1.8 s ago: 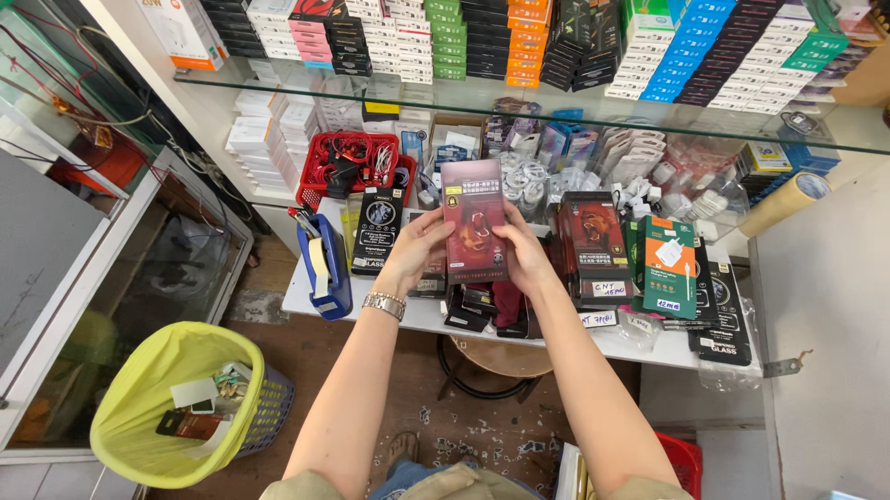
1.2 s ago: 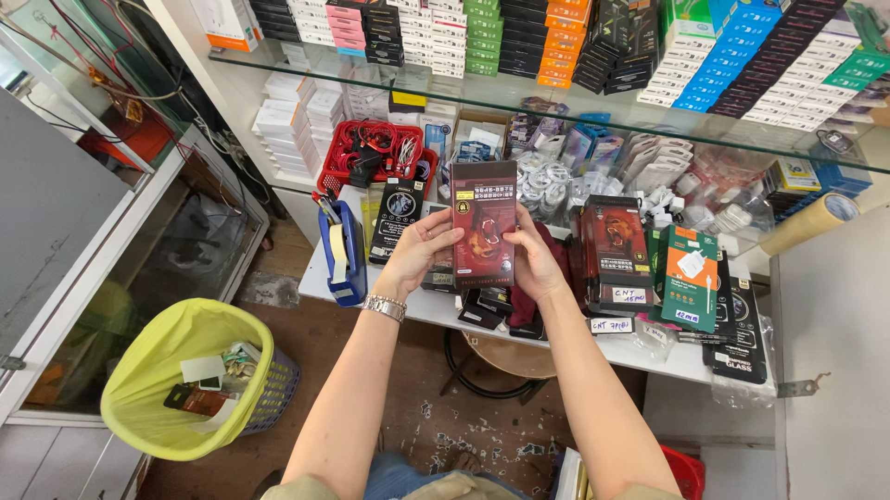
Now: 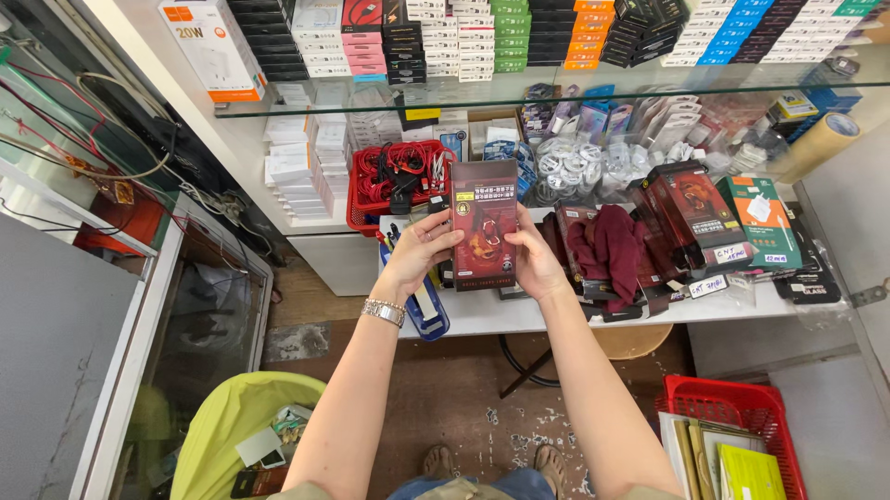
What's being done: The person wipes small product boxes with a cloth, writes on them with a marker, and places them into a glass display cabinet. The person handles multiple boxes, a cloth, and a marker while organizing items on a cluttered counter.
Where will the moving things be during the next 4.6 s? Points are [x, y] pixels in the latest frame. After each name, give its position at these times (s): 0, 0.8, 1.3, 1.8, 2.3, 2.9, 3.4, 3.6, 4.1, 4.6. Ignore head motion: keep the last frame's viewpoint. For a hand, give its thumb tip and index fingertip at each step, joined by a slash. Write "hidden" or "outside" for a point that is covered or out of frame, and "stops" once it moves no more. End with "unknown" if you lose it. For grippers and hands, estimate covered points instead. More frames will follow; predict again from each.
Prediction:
bundle of dark red screen protector boxes: [484, 224] [495, 242] [498, 247] [501, 256] stops
piece of cream masking tape: hidden hidden hidden hidden [436, 325] [435, 324] [455, 340] [477, 294] [521, 284] [534, 292]
left hand: [459, 234]/[457, 211] [449, 232]/[437, 221] [399, 284]/[397, 279] [424, 337]/[408, 264] [423, 338]/[422, 274] [418, 328]/[425, 316] [420, 330]/[423, 318] [469, 295]/[461, 280] [500, 275]/[489, 272] [501, 263]/[493, 275]
right hand: [510, 237]/[504, 199] [516, 243]/[507, 247] [504, 257]/[516, 231] [426, 308]/[438, 311] [440, 326]/[448, 336] [442, 321]/[444, 327] [465, 335]/[468, 341] [487, 299]/[491, 305] [534, 287]/[538, 287] [549, 289]/[551, 287]

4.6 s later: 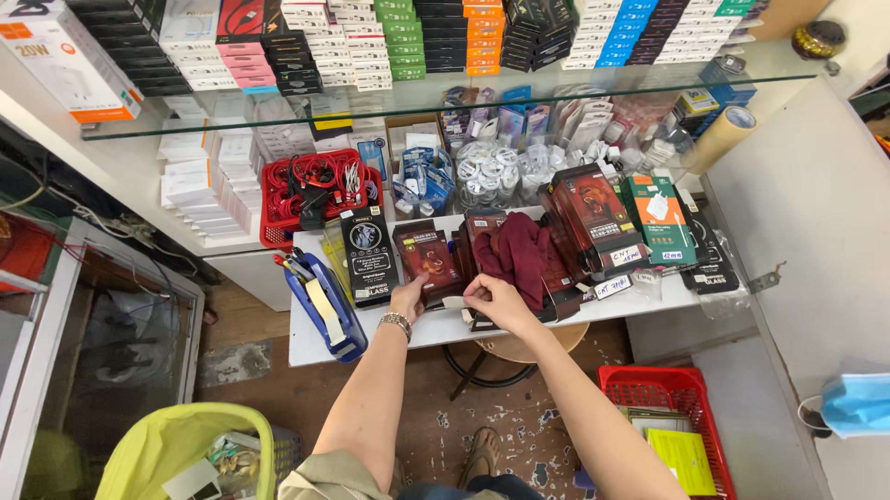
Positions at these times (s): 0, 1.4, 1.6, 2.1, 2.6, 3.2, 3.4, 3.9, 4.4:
bundle of dark red screen protector boxes: [427, 261] [427, 250] [437, 250] [468, 246] [447, 236] [402, 222] [408, 219] [404, 208] [405, 200]
piece of cream masking tape: [453, 301] [442, 253] [450, 253] [474, 240] [446, 232] [417, 221] [419, 222] [417, 216] [415, 210]
left hand: [429, 270]/[422, 283] [408, 242]/[416, 257] [413, 243]/[423, 257] [430, 237]/[440, 242] [414, 234]/[426, 235] [389, 221]/[406, 228] [393, 221]/[410, 226] [393, 210]/[411, 219] [388, 208]/[403, 211]
right hand: [467, 298]/[470, 295] [452, 246]/[458, 239] [458, 247]/[465, 240] [456, 250]/[488, 203] [455, 227]/[459, 199] [455, 236]/[456, 232] [453, 252]/[455, 251] [454, 256]/[458, 251] [444, 246]/[449, 240]

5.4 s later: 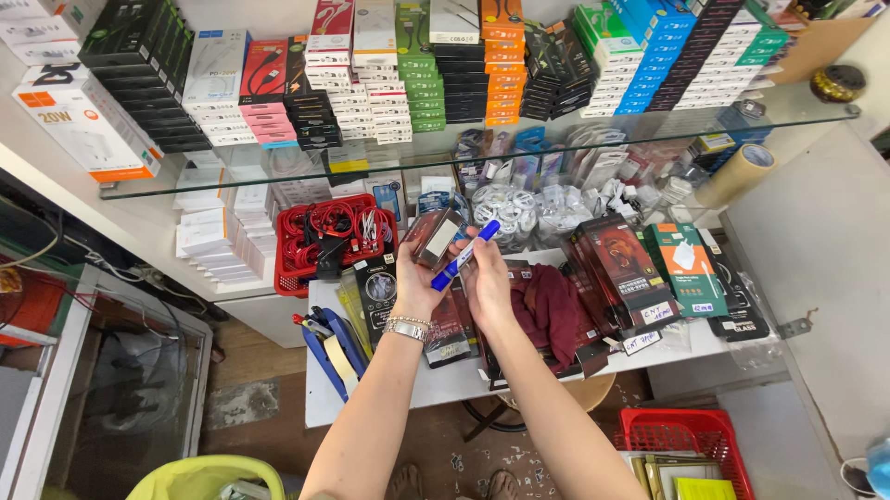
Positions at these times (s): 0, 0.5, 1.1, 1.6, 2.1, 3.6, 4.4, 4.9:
bundle of dark red screen protector boxes: [434, 236] [465, 232] [469, 239] [439, 234] [453, 259] [461, 259] stops
piece of cream masking tape: [442, 237] [467, 238] [471, 249] [442, 233] [456, 259] [464, 262] stops
blue and white marker: [466, 254] [477, 292] [485, 327] [511, 289] [513, 259] [510, 281] [516, 279] [523, 275]
blue marker cap: [444, 279] [462, 278] [458, 294] [433, 281] [441, 304] stops
left hand: [414, 239]/[440, 234] [444, 225]/[469, 233] [447, 232]/[463, 250] [418, 225]/[429, 244] [431, 251]/[442, 268] [438, 251]/[456, 263] stops
right hand: [482, 240]/[472, 231] [465, 289]/[472, 280] [465, 304]/[466, 321] [513, 280]/[503, 262] [497, 259]/[492, 249] [471, 274]/[476, 271] [477, 271]/[482, 269] [483, 265]/[488, 263]

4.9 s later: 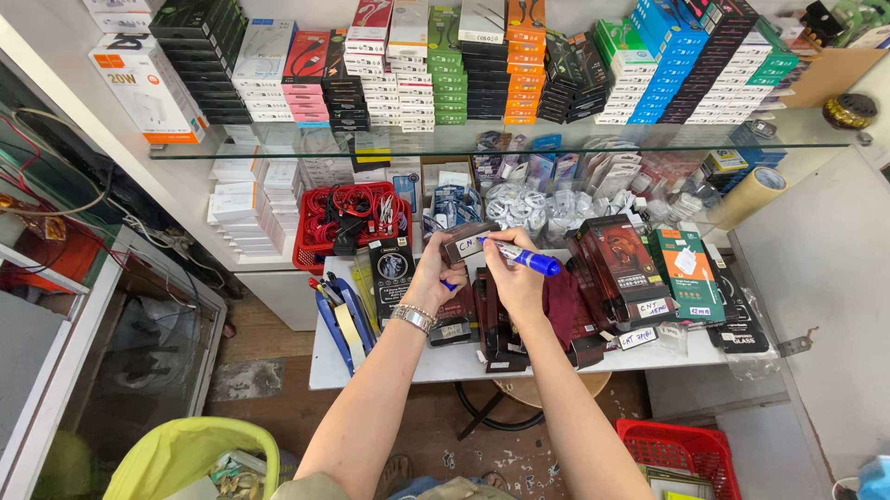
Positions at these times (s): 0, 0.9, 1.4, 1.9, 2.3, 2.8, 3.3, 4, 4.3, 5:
blue and white marker: [521, 256] [520, 257] [521, 257] [524, 256] [521, 256] [526, 256] [534, 256] [534, 253] [538, 252] [543, 251]
right hand: [486, 243]/[490, 242] [485, 249]/[488, 248] [487, 246]/[491, 247] [488, 245]/[492, 244] [487, 245]/[493, 245] [492, 244]/[497, 243] [499, 241]/[503, 240] [497, 238]/[501, 238] [501, 237]/[505, 238] [505, 236]/[509, 236]

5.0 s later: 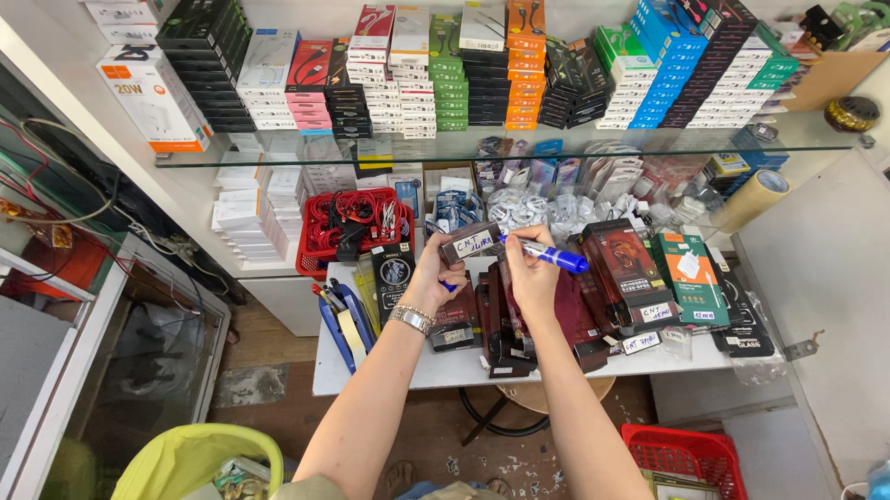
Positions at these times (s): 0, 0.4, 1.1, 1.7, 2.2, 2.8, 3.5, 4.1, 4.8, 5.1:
bundle of dark red screen protector boxes: [469, 242] [476, 248] [465, 257] [444, 286] stops
piece of cream masking tape: [473, 243] [480, 251] [472, 262] hidden hidden hidden hidden hidden hidden hidden
blue and white marker: [545, 253] [541, 261] [548, 260] [512, 272] [463, 275] [420, 281] [389, 287] [396, 294] [418, 290] [418, 290]
blue marker cap: [448, 286] [451, 287] [434, 287] [423, 273] [415, 263] [393, 265] [376, 263] [389, 273] [410, 269] [410, 269]
maroon cloth: [569, 306] [569, 306] [569, 306] [569, 306] [569, 306] [569, 306] [569, 306] [569, 306] [544, 296] [566, 284]
small stack of dark red boxes: hidden hidden hidden [494, 293] [494, 293] [494, 293] [494, 293] [494, 293] [527, 291] [539, 308]
left hand: [449, 234]/[461, 245] [457, 238]/[464, 252] [449, 246]/[453, 263] [446, 294]/[435, 295] [405, 241]/[418, 238] [385, 230]/[397, 232] [387, 234]/[394, 227] [402, 288]/[402, 282] [520, 296]/[509, 280] [508, 285]/[479, 266]
right hand: [508, 238]/[512, 239] [508, 249]/[512, 248] [522, 250]/[529, 247] [504, 268]/[501, 269] [459, 271]/[462, 271] [426, 281]/[422, 271] [408, 290]/[403, 291] [425, 302]/[429, 289] [544, 308]/[562, 278] [592, 277]/[606, 251]

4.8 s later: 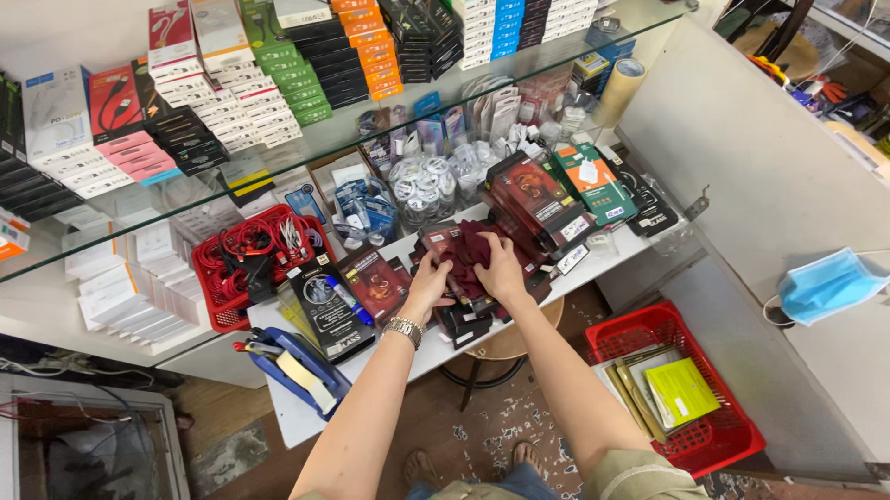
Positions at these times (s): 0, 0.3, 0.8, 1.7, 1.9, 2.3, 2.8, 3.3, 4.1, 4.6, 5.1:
maroon cloth: [471, 256] [487, 237] [495, 220] [477, 238] stops
dark red box pack with handwritten label: [538, 199] [538, 199] [538, 199] [519, 205] [520, 206] [519, 187] [519, 190] [518, 191] [527, 190] [517, 208] [505, 214]
dark red box pack with handwritten label: hidden hidden hidden hidden hidden [544, 236] [544, 236] [544, 236] [528, 237] [535, 249] [526, 258]
small stack of dark red boxes: [448, 261] [466, 271] [462, 268] hidden hidden hidden hidden hidden hidden hidden hidden
left hand: [449, 264]/[434, 253] [435, 258]/[401, 251] [421, 278]/[425, 281] [492, 238]/[479, 229] [516, 231]/[504, 232] [500, 198]/[500, 214] [508, 210]/[506, 216] [502, 213]/[487, 218] [503, 233]/[489, 229] [510, 223]/[486, 223] [498, 236]/[475, 233]
right hand: [474, 267]/[480, 233] [504, 221]/[508, 193] [489, 221]/[488, 188] [549, 206]/[549, 208] [550, 216]/[546, 216] [536, 183]/[543, 187] [542, 194]/[542, 196] [547, 189]/[545, 195] [564, 194]/[555, 197] [542, 218]/[535, 216] [540, 224]/[541, 229]

